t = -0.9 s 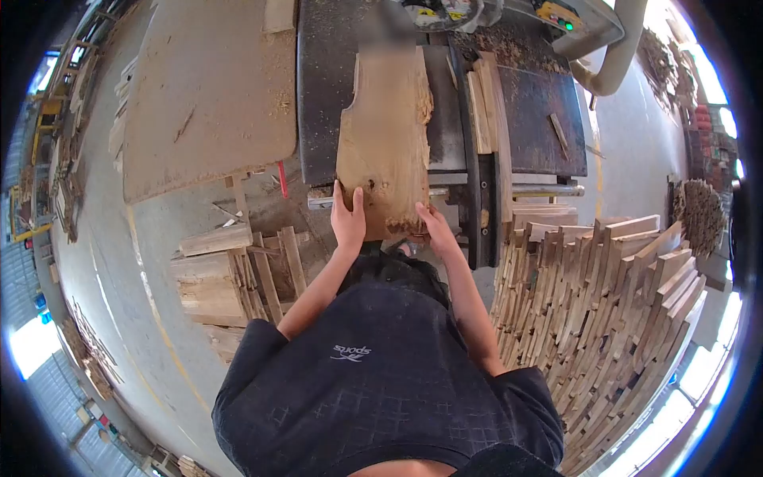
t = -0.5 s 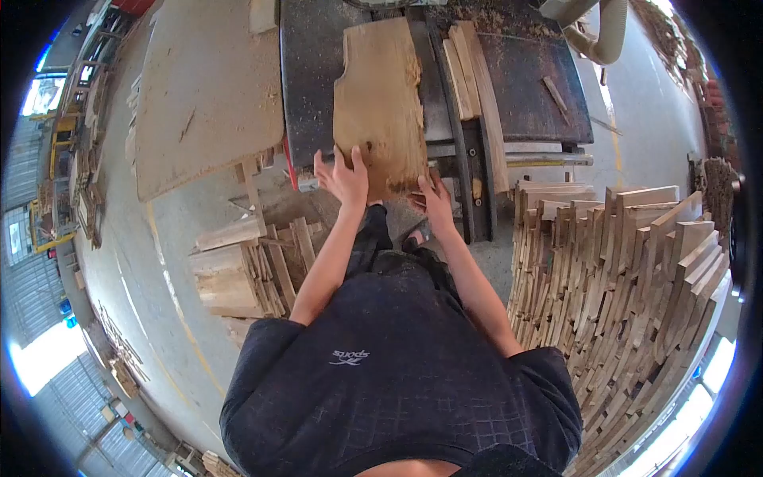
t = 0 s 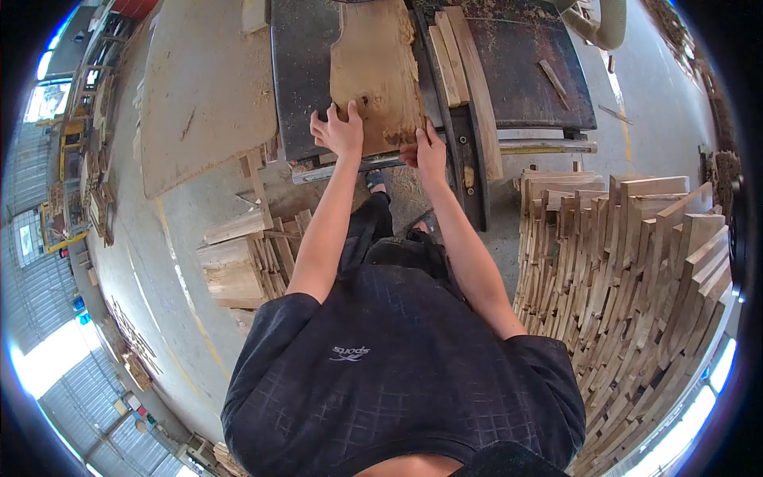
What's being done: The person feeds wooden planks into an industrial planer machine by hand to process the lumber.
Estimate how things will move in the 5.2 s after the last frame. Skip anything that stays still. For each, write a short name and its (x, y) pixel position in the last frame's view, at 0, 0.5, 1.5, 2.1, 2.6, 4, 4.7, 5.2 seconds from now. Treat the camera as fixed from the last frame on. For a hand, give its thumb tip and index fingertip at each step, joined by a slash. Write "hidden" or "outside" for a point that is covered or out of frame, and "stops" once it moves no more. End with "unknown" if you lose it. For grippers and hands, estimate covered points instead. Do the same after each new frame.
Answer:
wide rough-edged wooden board: (376, 69) outside outside outside outside hidden hidden hidden
narrow pale wooden plank: (254, 12) (254, 12) outside (256, 83) (321, 94) (421, 107) (403, 33) (397, 14)
left hand: (353, 104)/(333, 107) (348, 55)/(329, 59) (260, 30)/(238, 31) (257, 135)/(290, 117) (358, 174)/(315, 146) (426, 171)/(401, 136) (409, 66)/(385, 49) (378, 45)/(372, 38)
right hand: (419, 132)/(426, 119) (413, 72)/(422, 66) (407, 60)/(404, 59) (371, 107)/(368, 111) (359, 158)/(361, 159) (433, 208)/(422, 203) (414, 90)/(406, 108) (404, 46)/(400, 61)

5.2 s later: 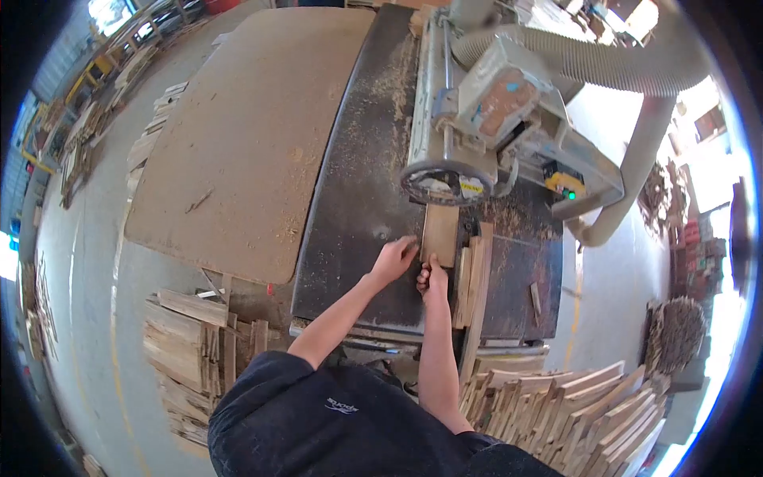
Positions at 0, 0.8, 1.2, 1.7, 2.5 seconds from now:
left hand: (418, 250)/(415, 237) (396, 261)/(393, 263) stops
right hand: (435, 252)/(426, 266) (412, 289)/(414, 294) (393, 297)/(399, 292) stops

